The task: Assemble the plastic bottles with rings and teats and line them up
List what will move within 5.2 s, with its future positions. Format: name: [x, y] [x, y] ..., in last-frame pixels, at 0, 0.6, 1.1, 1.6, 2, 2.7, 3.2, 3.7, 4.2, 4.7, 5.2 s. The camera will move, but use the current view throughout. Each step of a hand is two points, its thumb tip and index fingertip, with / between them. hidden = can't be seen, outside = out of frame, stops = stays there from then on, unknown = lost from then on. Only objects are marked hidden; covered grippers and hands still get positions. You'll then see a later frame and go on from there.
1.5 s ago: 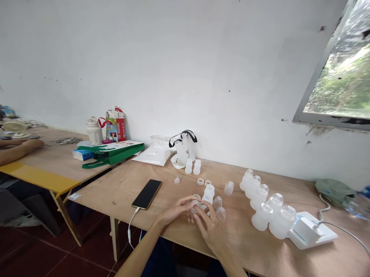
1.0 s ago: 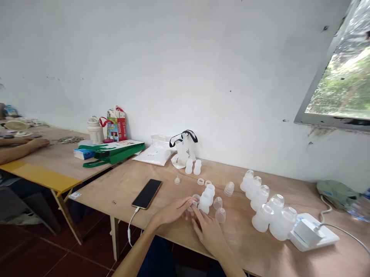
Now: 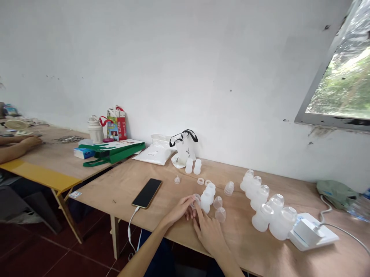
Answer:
translucent screw ring: [193, 204] [189, 194] [192, 197] [192, 199] [191, 196] [192, 200] [193, 200] [198, 207] [199, 208] [201, 210] [200, 211]
clear silicone teat: [192, 206] [189, 197] [192, 199] [192, 201] [190, 198] [191, 202] [193, 201] [197, 209] [199, 210] stops
left hand: [197, 197]/[199, 205] [191, 191]/[194, 197] [195, 195]/[198, 199] [195, 195]/[197, 200] [193, 193]/[194, 197] [193, 193]/[199, 196] [194, 195]/[197, 201] [200, 204]/[200, 206] [202, 209]/[198, 208] [204, 213]/[199, 213] [201, 211]/[194, 217]
right hand: [197, 219]/[193, 202] [197, 217]/[194, 199] [198, 217]/[193, 197] [197, 218]/[194, 197] [198, 219]/[192, 198] [198, 218]/[194, 196] [199, 208]/[198, 197] [200, 205]/[199, 206] [202, 207]/[201, 206] [202, 207]/[199, 211] [200, 208]/[197, 213]

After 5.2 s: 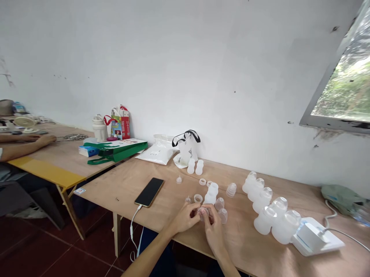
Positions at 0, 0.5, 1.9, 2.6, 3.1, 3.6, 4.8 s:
right hand: [202, 208]/[199, 213] [202, 209]/[197, 207] [203, 209]/[199, 204] [204, 208]/[198, 205] [202, 209]/[197, 205] [204, 208]/[199, 202] [202, 209]/[200, 211]

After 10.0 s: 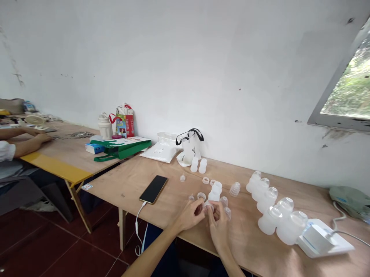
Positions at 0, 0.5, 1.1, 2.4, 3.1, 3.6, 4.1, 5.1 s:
translucent screw ring: [208, 205] [208, 207] [205, 209] [211, 203] [228, 192] [224, 203] [217, 206] [212, 211]
clear silicone teat: [208, 208] [207, 209] [205, 210] [211, 203] [229, 191] [225, 202] [219, 206] hidden
frosted plastic bottle: [214, 197] [214, 197] [214, 197] [214, 197] [214, 197] [212, 204] [210, 208] [206, 216]
left hand: [206, 209]/[201, 214] [205, 208]/[199, 213] [205, 208]/[197, 215] [206, 207]/[206, 202] [209, 213]/[211, 198] [208, 213]/[210, 197] unknown

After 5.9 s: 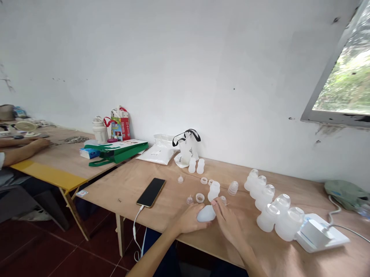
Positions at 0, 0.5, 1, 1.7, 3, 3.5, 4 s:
right hand: [214, 203]/[212, 208] [216, 213]/[218, 212] unknown

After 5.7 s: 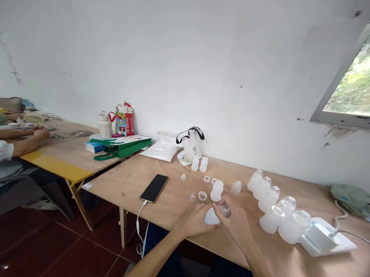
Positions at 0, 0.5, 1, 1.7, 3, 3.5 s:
clear silicone teat: [224, 209] [218, 209] [217, 205] [221, 202] hidden hidden
frosted plastic bottle: [212, 217] [209, 217] [210, 214] [217, 217] [258, 207] [257, 208]
clear dome cap: [224, 209] [218, 209] [217, 205] [221, 203] [266, 199] hidden
right hand: [214, 204]/[220, 210] [211, 203]/[216, 209] [213, 200]/[216, 205] [216, 202]/[218, 197] [264, 196]/[261, 192] [264, 196]/[261, 188]

